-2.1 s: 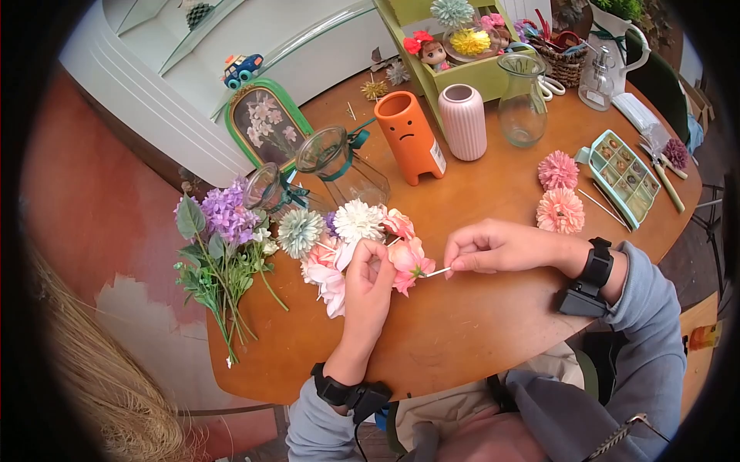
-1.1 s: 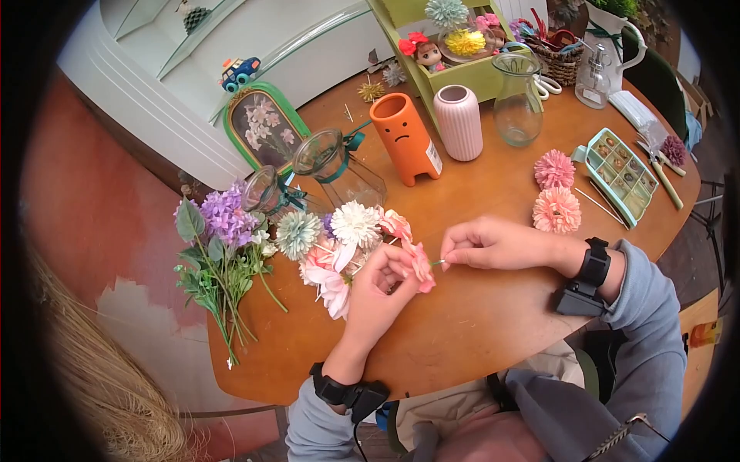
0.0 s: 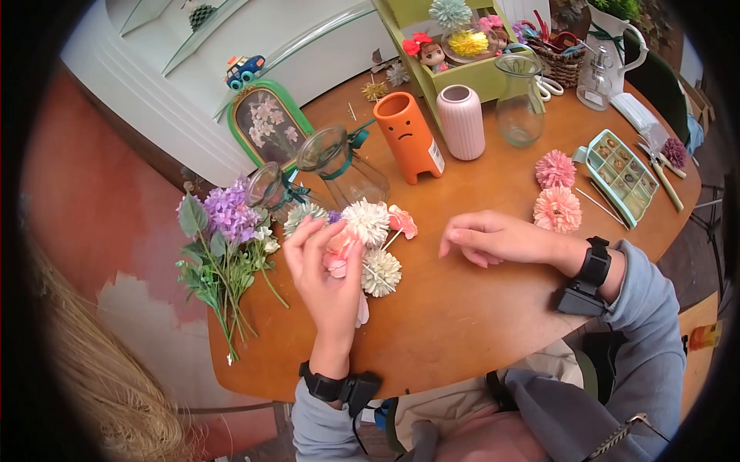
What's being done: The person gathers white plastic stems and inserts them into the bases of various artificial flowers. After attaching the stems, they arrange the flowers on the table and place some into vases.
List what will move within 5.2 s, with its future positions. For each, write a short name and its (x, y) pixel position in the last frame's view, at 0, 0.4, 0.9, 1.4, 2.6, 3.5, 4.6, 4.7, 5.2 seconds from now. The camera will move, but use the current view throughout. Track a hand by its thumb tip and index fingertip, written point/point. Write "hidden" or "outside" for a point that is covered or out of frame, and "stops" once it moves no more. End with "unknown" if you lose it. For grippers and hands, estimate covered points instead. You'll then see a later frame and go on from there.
pink pompom flower: (554, 170) (554, 170) (515, 202) (457, 244) (439, 273) (437, 274) (441, 280) (441, 283) (430, 272)
white plastic stem: (600, 207) (600, 207) (600, 207) (600, 207) hidden (471, 259) (460, 276) (462, 279) (455, 264)
left hand: (356, 247)/(343, 229) (435, 303)/(448, 280) (437, 292)/(446, 273) (432, 280)/(430, 243) (435, 279)/(436, 260) (435, 281)/(424, 267) (440, 293)/(423, 273) (443, 295)/(422, 276) (433, 274)/(413, 263)
right hand: (452, 234)/(448, 257) (482, 201)/(480, 196) (540, 200)/(535, 177) (481, 246)/(449, 222) (587, 183)/(586, 184) (481, 256)/(482, 252) (467, 280)/(470, 273) (467, 279)/(468, 272) (465, 264)/(461, 256)

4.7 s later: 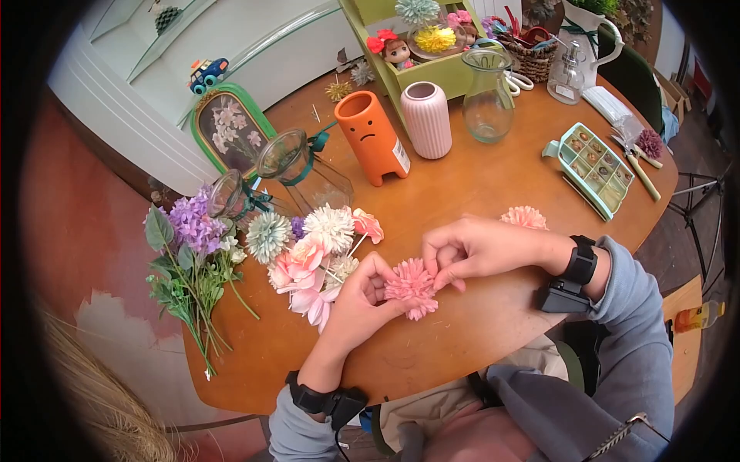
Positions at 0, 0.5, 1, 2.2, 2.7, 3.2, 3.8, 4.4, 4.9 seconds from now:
pink pompom flower: (412, 288) (400, 277) (352, 260) (369, 245) stops
peach pompom flower: (524, 219) (524, 219) (529, 239) (420, 293) (399, 300) (394, 302) (395, 299) (387, 289) (392, 281)
white plastic stem: (432, 283) (425, 268) (388, 234) (392, 211) stops
white plastic stem: (582, 196) (582, 196) (582, 196) (582, 196) hidden hidden (558, 221) (419, 292) (410, 275)
left hand: (414, 301)/(391, 282) (402, 279)/(381, 269) (343, 259)/(324, 257) (414, 291)/(403, 288) (403, 284)/(389, 284) (402, 282)/(388, 281) (402, 285)/(389, 275) (393, 285)/(390, 256) (397, 283)/(392, 260)
right hand: (439, 283)/(439, 276) (435, 267)/(430, 259) (513, 233)/(494, 216) (452, 245)/(444, 233) (489, 194)/(486, 182) (583, 220)/(582, 202) (581, 219)/(588, 214) (445, 285)/(449, 287) (433, 265)/(455, 275)

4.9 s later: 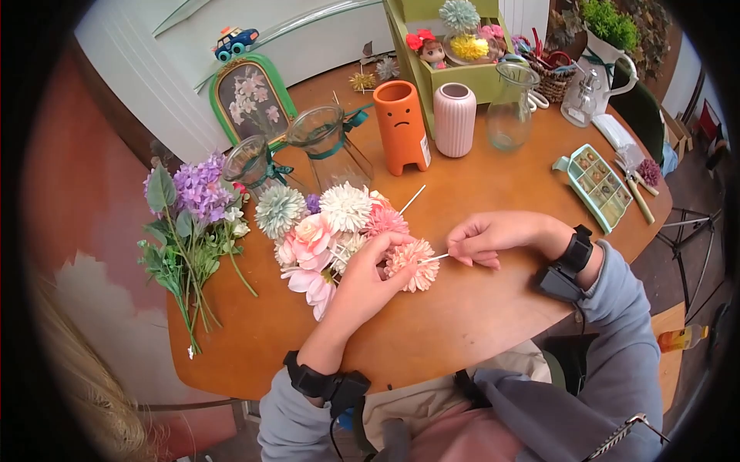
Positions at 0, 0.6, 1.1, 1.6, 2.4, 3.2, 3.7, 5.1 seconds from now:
peach pompom flower: (413, 264) (420, 263) (422, 269) (429, 242) (398, 185) (410, 183) stops
grey-green pompom flower: (280, 210) (280, 210) (280, 210) (280, 210) (280, 210) (287, 208) (253, 221) (336, 230)
white plastic stem: (436, 258) (441, 256) (445, 263) (444, 238) (441, 195) (442, 202) stops
left hand: (415, 268)/(411, 246) (417, 269)/(413, 244) (423, 277)/(420, 250) (391, 235)/(409, 224) (309, 240)/(295, 187) (297, 217)/(271, 199) (269, 222)/(253, 209) (352, 244)/(333, 216)
right hand: (453, 253)/(472, 265) (459, 258)/(474, 267) (451, 264)/(457, 281) (446, 241)/(449, 264) (453, 200)/(451, 207) (453, 191)/(464, 208) (452, 198)/(468, 206) (454, 220)/(475, 210)

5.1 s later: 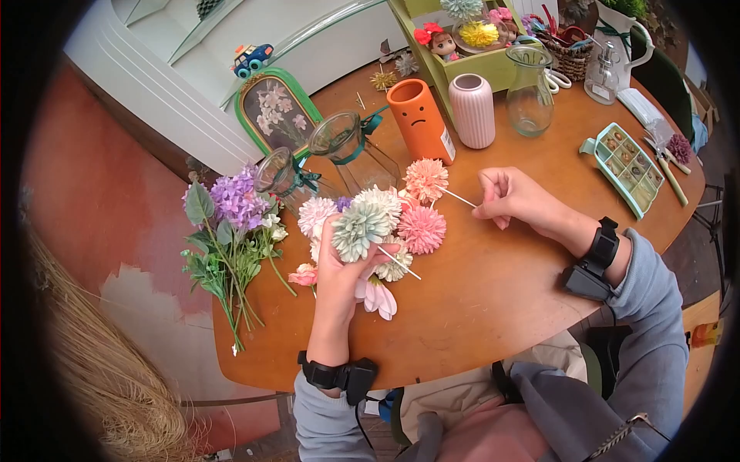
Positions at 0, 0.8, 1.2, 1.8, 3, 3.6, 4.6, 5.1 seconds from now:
grey-green pompom flower: (361, 231) (400, 274) (412, 286) (425, 263) (437, 157) (438, 157) (421, 179) (431, 147)
white pompom flower: (378, 204) (378, 204) (378, 204) (378, 204) (374, 232) (309, 251) (378, 198) (378, 198)
large pale pink dahlia: (376, 296) (376, 296) (376, 296) (376, 296) (376, 296) (376, 296) (426, 269) (391, 276)
left hand: (376, 244)/(357, 218) (418, 283)/(387, 250) (433, 298)/(400, 267) (392, 279)/(375, 243) (365, 252)/(360, 218) (330, 244)/(304, 238) (400, 258)/(402, 240) (379, 255)/(381, 242)
right hand: (475, 214)/(496, 203) (475, 257)/(440, 251) (477, 261)/(451, 264) (467, 241)/(468, 245) (466, 216)/(471, 218) (466, 218)/(472, 221) (471, 222)/(464, 231) (470, 202)/(464, 208)

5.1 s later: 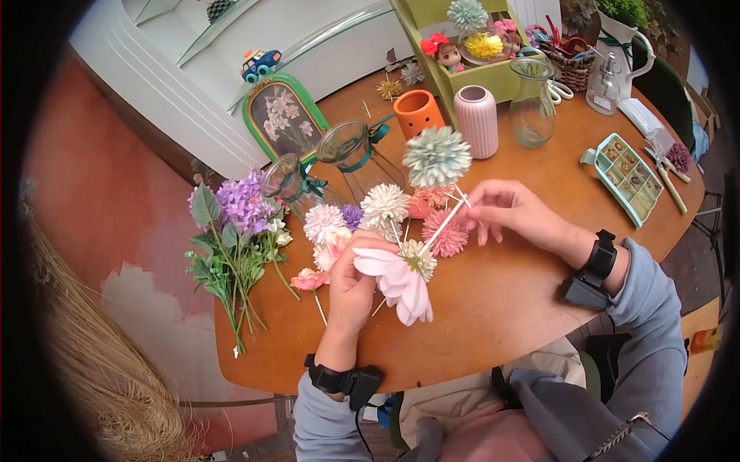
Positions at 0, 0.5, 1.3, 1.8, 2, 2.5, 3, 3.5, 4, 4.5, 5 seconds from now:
grey-green pompom flower: (437, 157) (518, 65) (568, 70) (528, 60) stops
large pale pink dahlia: (397, 281) (404, 275) (412, 276) (407, 270) (392, 258) (371, 236) (375, 240) (377, 239) (379, 220) (429, 248) (422, 243)
left hand: (384, 261)/(386, 248) (385, 259)/(392, 238) (393, 259)/(400, 237) (388, 254)/(396, 236) (373, 248)/(380, 226) (348, 238)/(355, 216) (347, 239)/(353, 216) (347, 240)/(352, 217) (347, 240)/(353, 217) (401, 295)/(410, 232) (298, 237)/(293, 221)
right hand: (473, 210)/(468, 217) (531, 124)/(524, 126) (554, 77)/(549, 63) (537, 72)/(530, 43) (537, 77)/(536, 28) (450, 268)/(415, 245) (469, 242)/(465, 243) (485, 314)/(478, 315) (466, 268)/(408, 241) (459, 258)/(433, 248) (458, 238)/(411, 201)

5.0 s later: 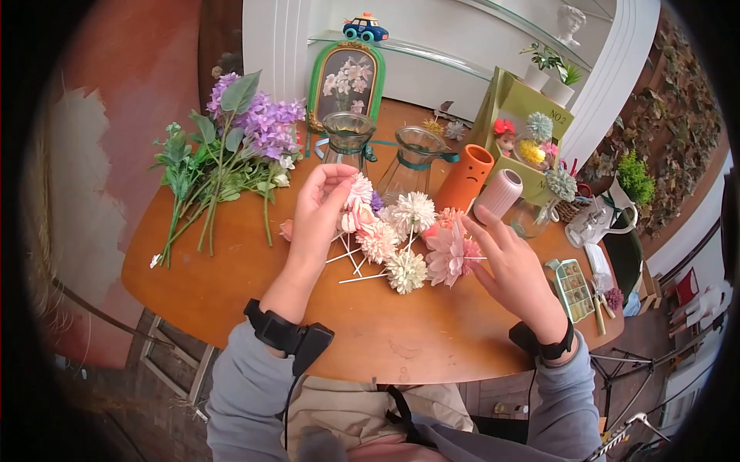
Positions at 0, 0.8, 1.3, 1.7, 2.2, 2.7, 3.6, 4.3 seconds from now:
pale pink pompom flower: (357, 191) (370, 197) (358, 163) (422, 214) (420, 212) (455, 204) (489, 218) (484, 245)
left hand: (352, 185)/(354, 169) (356, 207)/(359, 193) (343, 186)/(337, 176) (397, 229)/(393, 220) (398, 232)/(390, 223) (400, 223)/(397, 208) unknown
right hand: (477, 263)/(471, 218) (481, 263)/(474, 233) (483, 261)/(476, 228) (468, 263)/(462, 233) (458, 267)/(466, 263) (515, 217)/(510, 232) (516, 221)/(515, 222) (492, 252)/(492, 235)

